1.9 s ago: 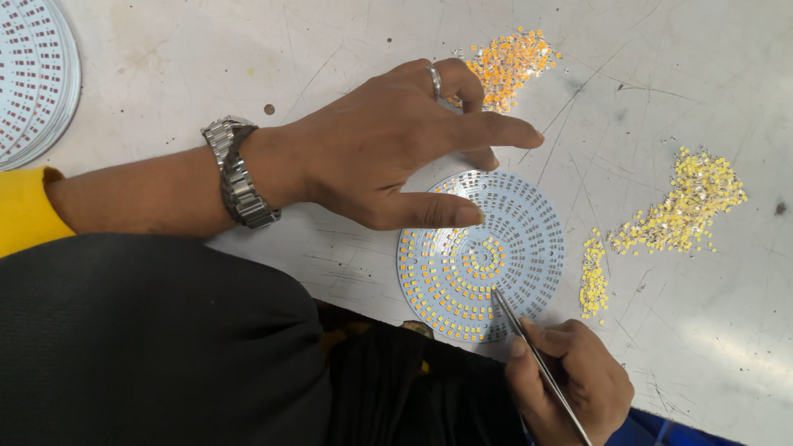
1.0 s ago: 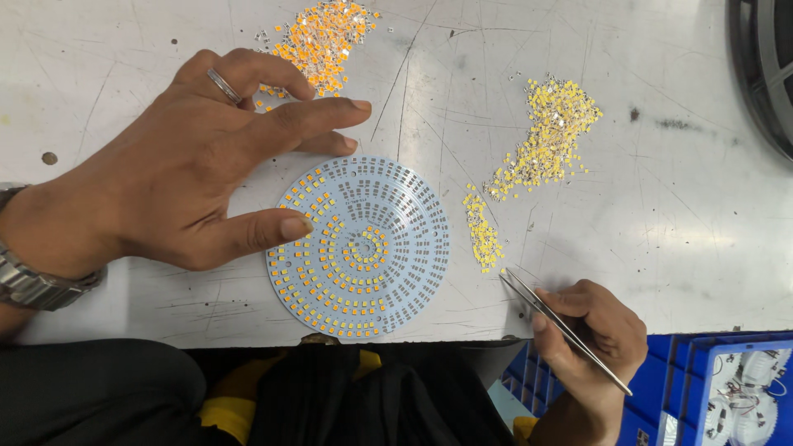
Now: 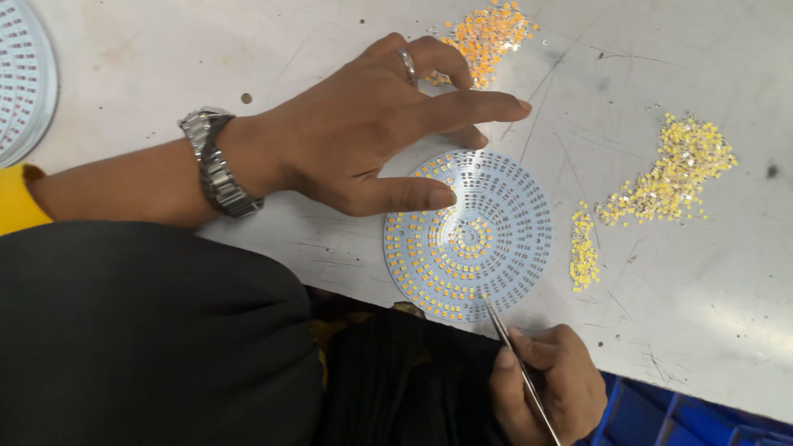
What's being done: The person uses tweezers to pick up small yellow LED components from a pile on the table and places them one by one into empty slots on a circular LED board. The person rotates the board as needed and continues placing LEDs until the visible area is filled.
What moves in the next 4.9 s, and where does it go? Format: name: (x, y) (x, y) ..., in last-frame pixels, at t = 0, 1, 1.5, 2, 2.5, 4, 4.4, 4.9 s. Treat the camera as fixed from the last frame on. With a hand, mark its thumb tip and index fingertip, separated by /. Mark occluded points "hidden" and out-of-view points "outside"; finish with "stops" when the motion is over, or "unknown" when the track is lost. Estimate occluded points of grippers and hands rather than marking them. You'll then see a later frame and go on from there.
metal tweezers: (523, 374) (604, 382) (547, 394) (526, 388) (608, 411) (502, 377) (590, 375) (594, 376)
small yellow LED chip: hidden (563, 295) (510, 317) (493, 310) hidden hidden hidden hidden
left hand: (453, 208)/(518, 105) (434, 205)/(501, 113) (446, 201)/(500, 108) (454, 200)/(502, 106) (451, 197)/(500, 107) (452, 169)/(498, 85) (445, 186)/(499, 93) (444, 184)/(500, 92)
right hand: (506, 346)/(521, 344) (583, 343)/(598, 348) (532, 359)/(547, 363) (508, 358)/(524, 361) (595, 403)/(588, 387) (486, 344)/(502, 347) (574, 336)/(587, 342) (581, 335)/(590, 344)

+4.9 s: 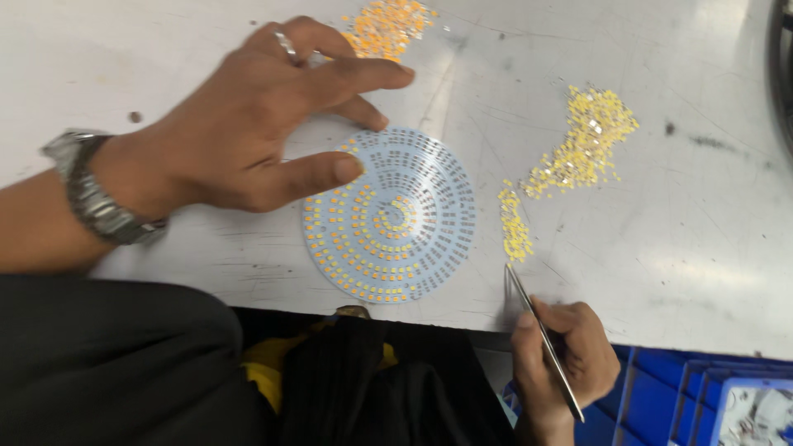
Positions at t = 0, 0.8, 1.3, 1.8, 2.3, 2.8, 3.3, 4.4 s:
metal tweezers: (545, 342) (489, 299) (580, 282) (545, 270) (524, 289) (499, 293) (558, 249) (510, 283)
small yellow LED chip: (507, 263) (430, 235) hidden hidden hidden hidden hidden hidden
small yellow LED chip: hidden hidden hidden (496, 203) (453, 232) (432, 238) hidden hidden
small yellow LED chip: hidden hidden hidden hidden hidden hidden (505, 186) (437, 235)
left hand: (362, 177)/(403, 77) (383, 165)/(416, 70) (366, 182)/(410, 79) (364, 188)/(406, 88) (375, 184)/(416, 78) (382, 179)/(420, 75) (367, 185)/(411, 84) (385, 182)/(423, 78)
right hand: (529, 305)/(539, 312) (457, 276)/(466, 261) (553, 257)/(557, 249) (521, 242)/(526, 236) (490, 269)/(495, 258) (467, 278)/(477, 266) (532, 225)/(539, 218) (475, 273)/(481, 255)

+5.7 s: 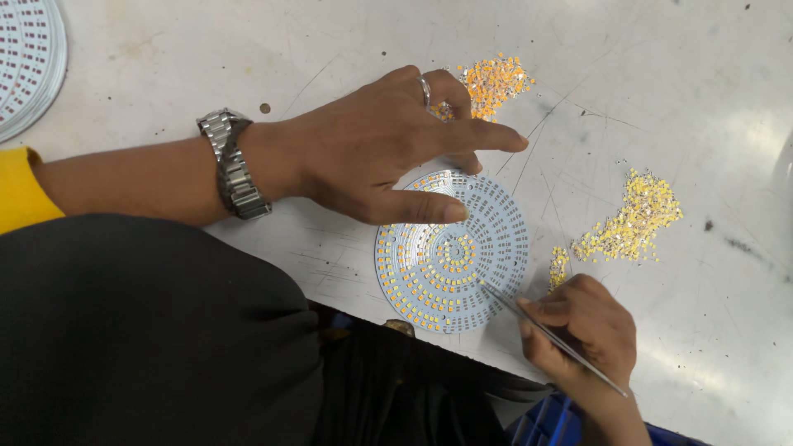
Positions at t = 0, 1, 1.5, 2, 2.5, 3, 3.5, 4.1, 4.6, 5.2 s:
metal tweezers: (554, 339) (650, 342) (627, 336) (609, 364) (509, 382) (502, 380) (560, 393) (546, 388) (524, 383) (570, 398)
small yellow LED chip: hidden hidden hidden hidden hidden hidden hidden (509, 309) (471, 305) hidden
left hand: (461, 222)/(516, 139) (438, 218)/(497, 142) (434, 221)/(489, 145) (446, 217)/(503, 139) (467, 218)/(520, 135) (464, 216)/(517, 135) (447, 219)/(505, 138) (442, 216)/(501, 136) (450, 218)/(508, 138) (440, 217)/(501, 138)
right hand: (519, 318)/(532, 309) (629, 315)/(632, 307) (604, 311)/(611, 300) (579, 329)/(584, 326) (496, 358)/(511, 355) (483, 348)/(499, 352) (540, 356)/(554, 355) (526, 355)/(538, 351) (501, 353)/(513, 347) (548, 359)/(556, 358)

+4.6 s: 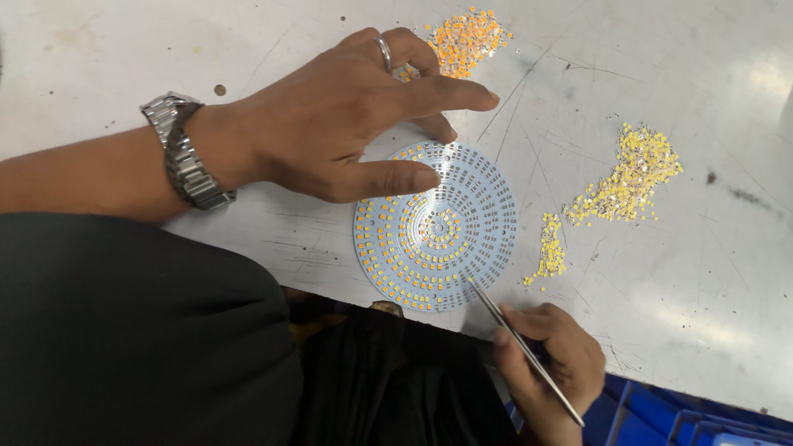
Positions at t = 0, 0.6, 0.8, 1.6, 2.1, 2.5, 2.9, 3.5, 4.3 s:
metal tweezers: (525, 352) (573, 363) (579, 369) (577, 368) (533, 337) (569, 356) (562, 361) (556, 361) (568, 354)
small yellow LED chip: hidden hidden (532, 291) (532, 291) (471, 268) hidden hidden hidden hidden
right hand: (501, 324)/(513, 317) (549, 326)/(557, 324) (560, 336)/(569, 331) (556, 333)/(568, 332) (501, 307)/(513, 299) (542, 325)/(550, 318) (546, 331)/(554, 327) (532, 332)/(545, 326) (539, 324)/(548, 315)

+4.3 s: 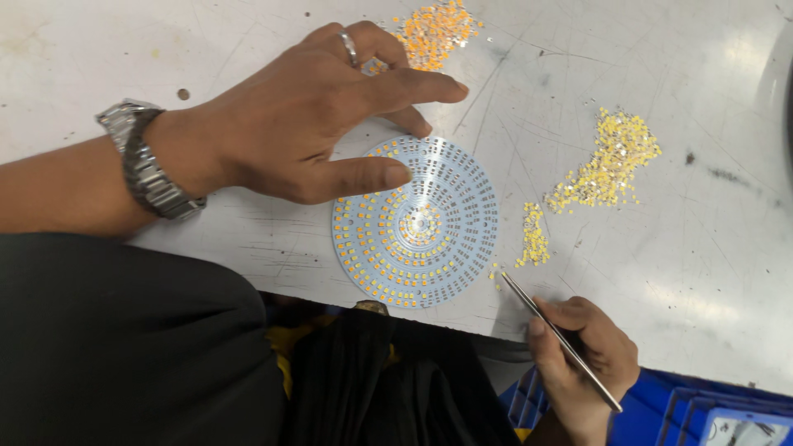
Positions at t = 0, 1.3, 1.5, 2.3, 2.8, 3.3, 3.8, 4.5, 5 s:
metal tweezers: (560, 339) (578, 331) (573, 329) (571, 327) (545, 297) (589, 316) (564, 321) (566, 296) (564, 273)
small yellow LED chip: hidden (515, 263) (515, 263) (510, 265) (468, 247) hidden hidden hidden hidden
small yellow LED chip: hidden hidden hidden hidden hidden hidden (497, 264) (488, 248) (477, 245)
right hand: (530, 312)/(539, 302) (553, 304)/(559, 298) (546, 301)/(556, 293) (544, 303)/(553, 290) (513, 285)/(517, 267) (552, 292)/(557, 281) (531, 303)/(544, 290) (535, 283)/(538, 270) (526, 271)/(527, 252)

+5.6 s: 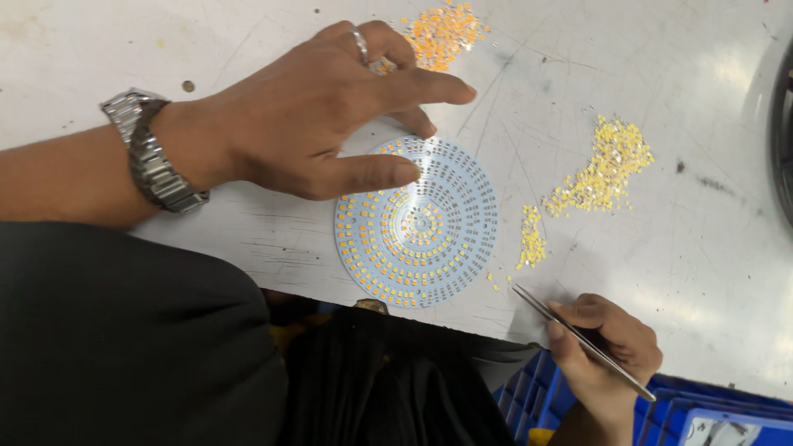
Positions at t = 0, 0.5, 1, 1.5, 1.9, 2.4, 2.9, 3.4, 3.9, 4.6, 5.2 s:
metal tweezers: (584, 343) (568, 338) (575, 347) (474, 369) (493, 379) (531, 361) (537, 359) (519, 373) (478, 364) (528, 348) (541, 357)
small yellow LED chip: hidden (508, 277) (519, 276) (441, 291) hidden hidden hidden hidden hidden hidden hidden
small yellow LED chip: hidden (495, 287) (495, 287) (495, 287) (495, 287) (491, 288) (501, 281) (476, 296) (440, 289) hidden hidden
left hand: (413, 180)/(462, 91) (404, 182)/(458, 91) (410, 175)/(461, 89) (420, 173)/(459, 90) (415, 174)/(454, 91) (400, 182)/(445, 90) (403, 177)/(447, 91) (414, 173)/(452, 91) stops
right hand: (552, 320)/(561, 307) (538, 313)/(548, 304) (547, 312)/(558, 309) (455, 334)/(472, 336) (473, 340)/(487, 339) (509, 329)/(523, 330) (516, 321)/(527, 324) (500, 330)/(511, 334) (456, 330)/(473, 332) (510, 314)/(520, 317) (522, 321)/(531, 322)

